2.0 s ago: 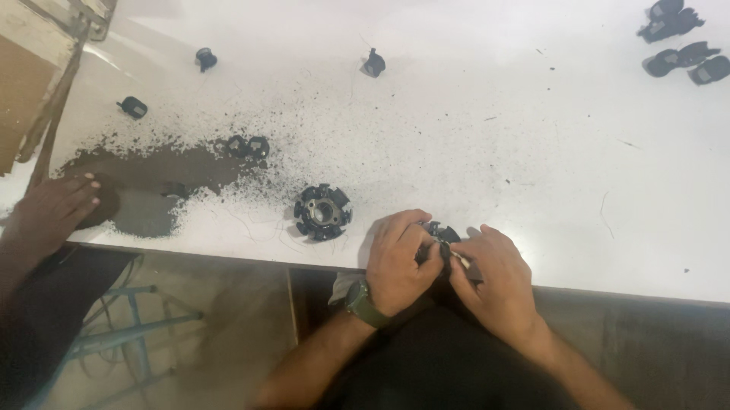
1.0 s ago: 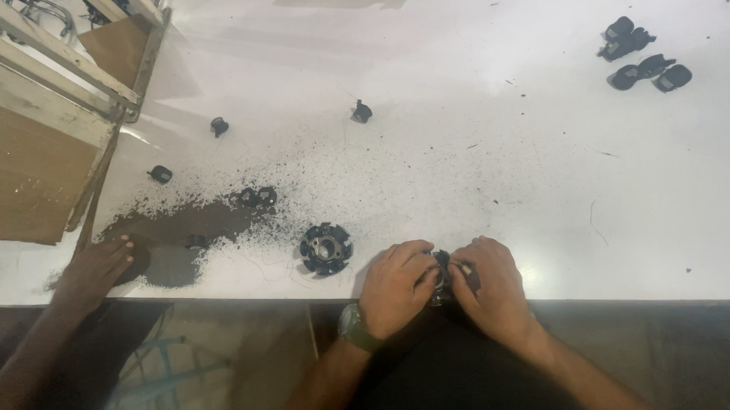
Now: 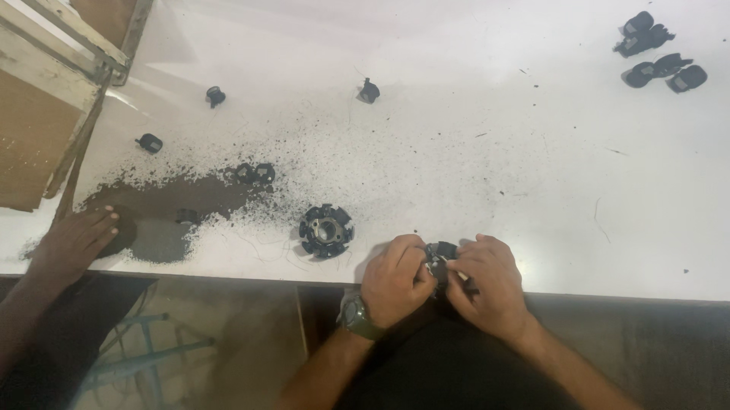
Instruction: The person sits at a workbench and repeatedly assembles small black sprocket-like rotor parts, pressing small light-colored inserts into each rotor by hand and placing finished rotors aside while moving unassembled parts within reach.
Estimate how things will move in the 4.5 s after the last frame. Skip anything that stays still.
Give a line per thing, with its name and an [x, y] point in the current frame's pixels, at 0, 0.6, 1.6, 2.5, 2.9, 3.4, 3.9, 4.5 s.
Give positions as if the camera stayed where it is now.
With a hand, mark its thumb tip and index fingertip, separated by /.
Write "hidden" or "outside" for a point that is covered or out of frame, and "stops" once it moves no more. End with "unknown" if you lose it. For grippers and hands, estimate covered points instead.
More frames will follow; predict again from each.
black toothed rotor with metal hub: [436, 268] [437, 268] [625, 178] stops
black toothed rotor with metal hub: [326, 230] [326, 230] [329, 225] [443, 260] stops
small blade with yellow taped grip: [459, 273] [455, 275] [546, 215] [472, 250] [469, 248] [471, 250] [473, 250] [480, 258]
left hand: [422, 263]/[422, 259] [423, 268]/[422, 265] [355, 246]/[314, 186] [446, 258]/[434, 252] [410, 255]/[400, 255] [446, 257]/[437, 246] [446, 257]/[441, 249] [445, 267]/[437, 245]
right hand: [451, 272]/[453, 261] [448, 278]/[449, 264] [548, 222]/[559, 209] [467, 258]/[473, 243] [465, 255]/[472, 241] [464, 253]/[471, 240] [467, 255]/[475, 241] [473, 262]/[483, 247]

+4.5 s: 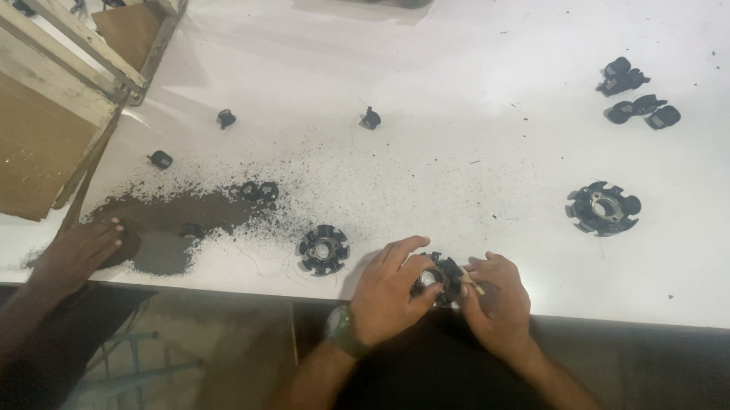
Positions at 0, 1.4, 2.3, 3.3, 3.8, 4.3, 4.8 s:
black toothed rotor with metal hub: [432, 280] [441, 284] [442, 274] [449, 275] [447, 280] stops
left hand: [436, 288]/[429, 267] [438, 281]/[437, 272] [444, 278]/[438, 266] [449, 272]/[444, 266] [443, 279]/[437, 277] [438, 278]/[433, 275] [443, 283]/[436, 281]
right hand: [463, 284]/[473, 269] [458, 292]/[460, 278] [458, 282]/[464, 269] [466, 281]/[474, 269] [464, 288]/[468, 277] [455, 288]/[457, 278] [458, 292]/[461, 281]

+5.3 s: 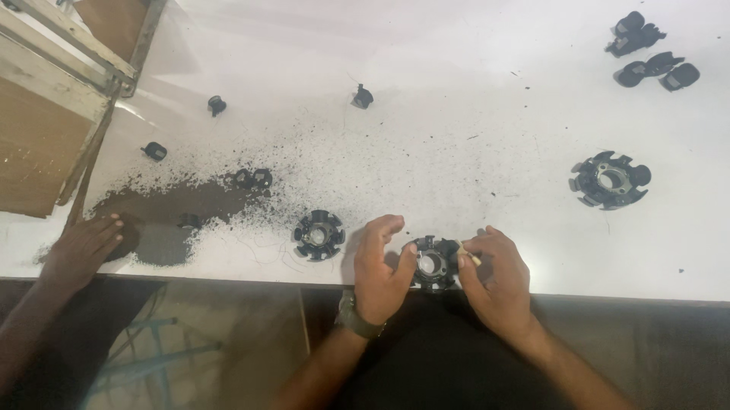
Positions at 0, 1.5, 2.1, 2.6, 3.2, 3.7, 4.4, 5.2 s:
black toothed rotor with metal hub: [430, 264] [438, 269] [433, 268] [435, 265] [437, 262] [505, 228] [560, 206] [560, 206]
black toothed rotor with metal hub: [318, 235] [318, 235] [318, 235] [318, 235] [318, 235] [318, 235] [408, 256] [442, 256]
small blade with yellow taped grip: [470, 257] [461, 270] [452, 267] [445, 267] [448, 265] [526, 226] [523, 229] [467, 243]
left hand: [410, 246]/[401, 222] [424, 254]/[427, 243] [415, 255]/[417, 246] [414, 256]/[413, 255] [417, 256]/[414, 255] [277, 236]/[273, 231] [422, 285]/[398, 215] [445, 252]/[433, 248]
right hand: [461, 257]/[469, 245] [456, 269]/[457, 259] [445, 264]/[444, 255] [439, 267]/[439, 257] [440, 265]/[439, 254] [518, 230]/[520, 225] [523, 238]/[536, 228] [463, 248]/[468, 235]

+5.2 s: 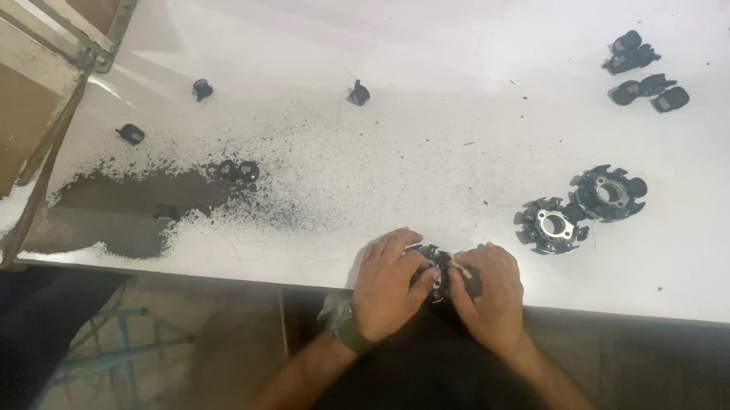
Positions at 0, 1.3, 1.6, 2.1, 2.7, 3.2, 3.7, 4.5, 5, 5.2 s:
black toothed rotor with metal hub: [430, 273] [424, 276] [426, 273] [426, 275] [424, 277] [422, 285] [429, 283] stops
small blade with yellow taped grip: [459, 265] [452, 288] [449, 286] [447, 285] [441, 294] [455, 288] [454, 275] [457, 277] [453, 295] [448, 293]
left hand: [436, 274]/[424, 268] [421, 275]/[420, 266] [420, 279]/[419, 271] [419, 271]/[416, 266] [415, 277]/[414, 268] [411, 263]/[403, 259] [424, 278]/[416, 264] [415, 280]/[415, 274] [421, 277]/[420, 267] [420, 279]/[421, 269]
right hand: [453, 270]/[461, 258] [446, 287]/[449, 276] [443, 284]/[445, 272] [442, 283]/[445, 272] [436, 289]/[436, 281] [450, 289]/[456, 282] [451, 278]/[455, 272] [451, 278]/[457, 271] [448, 297]/[453, 291] [443, 296]/[448, 289]

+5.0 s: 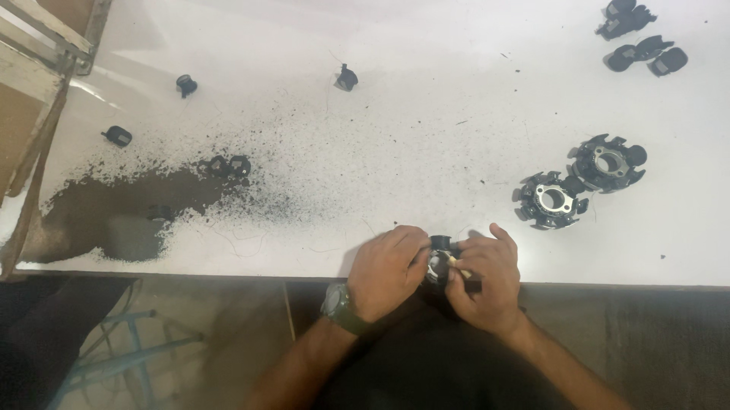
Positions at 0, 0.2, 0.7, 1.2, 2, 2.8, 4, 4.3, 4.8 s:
black toothed rotor with metal hub: [550, 200] [550, 200] [550, 200] [550, 200] [550, 200] [550, 200] [580, 203] [566, 223] [618, 155]
black toothed rotor with metal hub: [438, 263] [437, 262] [435, 263] [435, 263] [450, 247] [485, 219] [559, 213] [570, 209] [627, 144]
small blade with yellow taped grip: [459, 266] [454, 265] [452, 270] [448, 267] [469, 247] [418, 172] stops
left hand: [425, 250]/[424, 241] [425, 253]/[424, 242] [422, 263]/[420, 255] [420, 264]/[420, 257] [407, 257]/[408, 253] [353, 219]/[351, 213] [358, 231]/[356, 223] stops
right hand: [454, 269]/[459, 262] [449, 269]/[454, 260] [446, 271]/[452, 266] [443, 272]/[448, 265] [463, 252]/[470, 242] [453, 240]/[484, 215] [547, 225]/[583, 205] [535, 237]/[573, 219] [591, 173]/[636, 148]

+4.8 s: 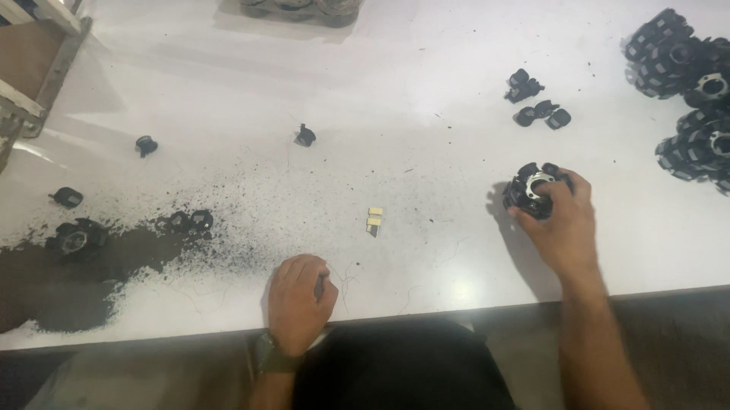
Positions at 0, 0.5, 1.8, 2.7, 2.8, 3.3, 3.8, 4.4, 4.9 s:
black toothed rotor with metal hub: [533, 200] [530, 197] [644, 121] hidden hidden hidden hidden hidden hidden
black toothed rotor with metal hub: [535, 195] [533, 192] [656, 115] hidden hidden hidden hidden hidden hidden
black toothed rotor with metal hub: [540, 186] [537, 184] [673, 107] hidden hidden hidden hidden hidden hidden
small blade with yellow taped grip: [374, 221] [374, 221] [374, 221] [374, 221] [374, 221] [377, 211] [379, 214] [370, 245] [375, 245]
left hand: [325, 279]/[323, 271] [330, 277]/[327, 270] [333, 270]/[330, 262] [286, 286]/[286, 278] [321, 269]/[323, 261] [361, 310]/[349, 266] [193, 277]/[156, 257] [147, 244]/[88, 232] [279, 136]/[261, 119]
right hand: [517, 210]/[545, 189] [516, 211]/[536, 185] [582, 216]/[626, 193] [446, 250]/[437, 227] [418, 242]/[394, 224] [388, 221]/[383, 204] [391, 223]/[384, 209] [383, 254]/[376, 237] [388, 256]/[385, 237]

